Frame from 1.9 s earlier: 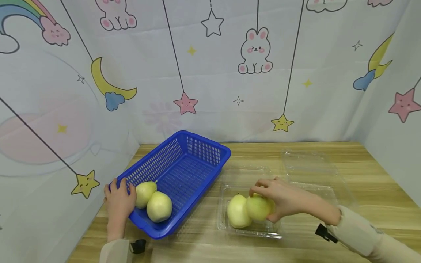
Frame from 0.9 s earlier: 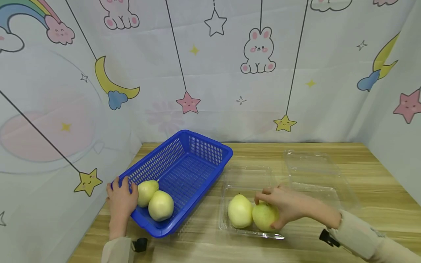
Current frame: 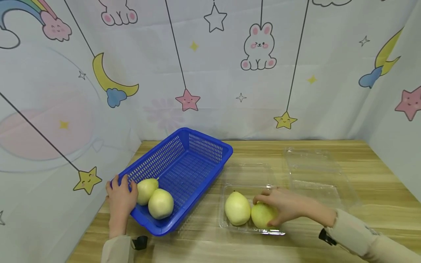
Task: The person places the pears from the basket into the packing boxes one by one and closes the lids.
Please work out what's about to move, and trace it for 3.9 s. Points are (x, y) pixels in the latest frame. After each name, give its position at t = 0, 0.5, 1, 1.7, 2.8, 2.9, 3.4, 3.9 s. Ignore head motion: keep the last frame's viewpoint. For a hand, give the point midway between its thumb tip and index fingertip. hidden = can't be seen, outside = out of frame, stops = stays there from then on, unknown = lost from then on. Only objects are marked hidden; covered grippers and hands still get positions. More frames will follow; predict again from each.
pale yellow pear: (264, 215) (264, 210) (263, 204) stops
right hand: (257, 214) (256, 205) (256, 199) (254, 207) (253, 196) (253, 196) (244, 189) (229, 181)

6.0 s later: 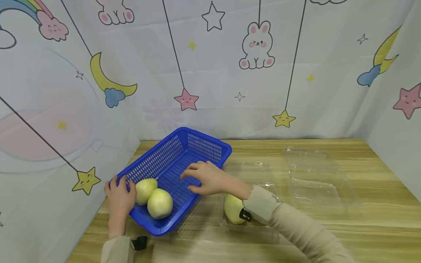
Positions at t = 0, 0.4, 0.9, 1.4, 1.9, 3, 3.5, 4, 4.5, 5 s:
right hand: (182, 183) (176, 185) (168, 191) (165, 198) (160, 204) (154, 203) (156, 203) (157, 205) stops

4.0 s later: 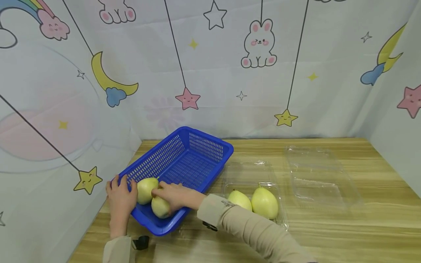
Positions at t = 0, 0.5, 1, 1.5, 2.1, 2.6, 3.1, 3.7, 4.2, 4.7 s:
pale yellow pear: (163, 204) (164, 204) (166, 205) (167, 202) (168, 197) (171, 191) (174, 188) (182, 179) (190, 175) (204, 172)
right hand: (158, 205) (157, 207) (159, 207) (160, 206) (161, 202) (164, 194) (166, 192) (174, 183) (182, 179) (196, 178)

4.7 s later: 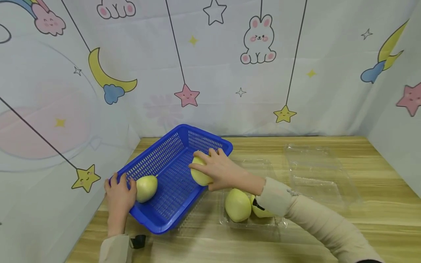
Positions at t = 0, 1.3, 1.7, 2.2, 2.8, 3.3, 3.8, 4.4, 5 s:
pale yellow pear: (203, 170) (243, 172) (253, 170) (272, 169) (289, 167) (300, 166) (305, 172) (306, 179) (304, 180)
right hand: (195, 176) (232, 176) (244, 174) (260, 172) (280, 168) (290, 167) (296, 173) (296, 179) (295, 181)

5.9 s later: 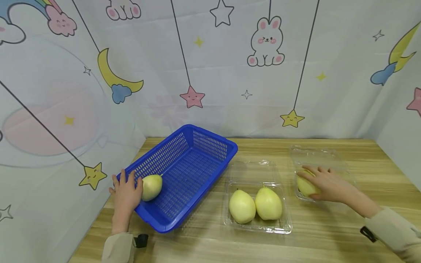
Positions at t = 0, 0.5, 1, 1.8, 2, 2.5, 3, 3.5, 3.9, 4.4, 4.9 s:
right hand: (297, 183) (297, 183) (295, 177) (268, 171) (261, 172) (242, 171) (225, 171) (210, 173) (198, 175) (187, 178) (176, 179)

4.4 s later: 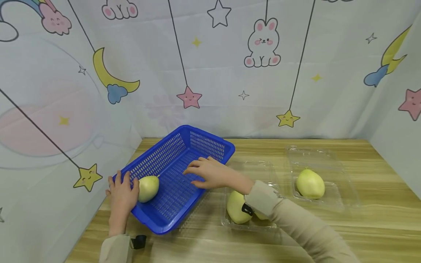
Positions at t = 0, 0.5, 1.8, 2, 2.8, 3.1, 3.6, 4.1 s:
right hand: (184, 178) (173, 179) (161, 182) (158, 183) (152, 183) (151, 184) (149, 187) (150, 189)

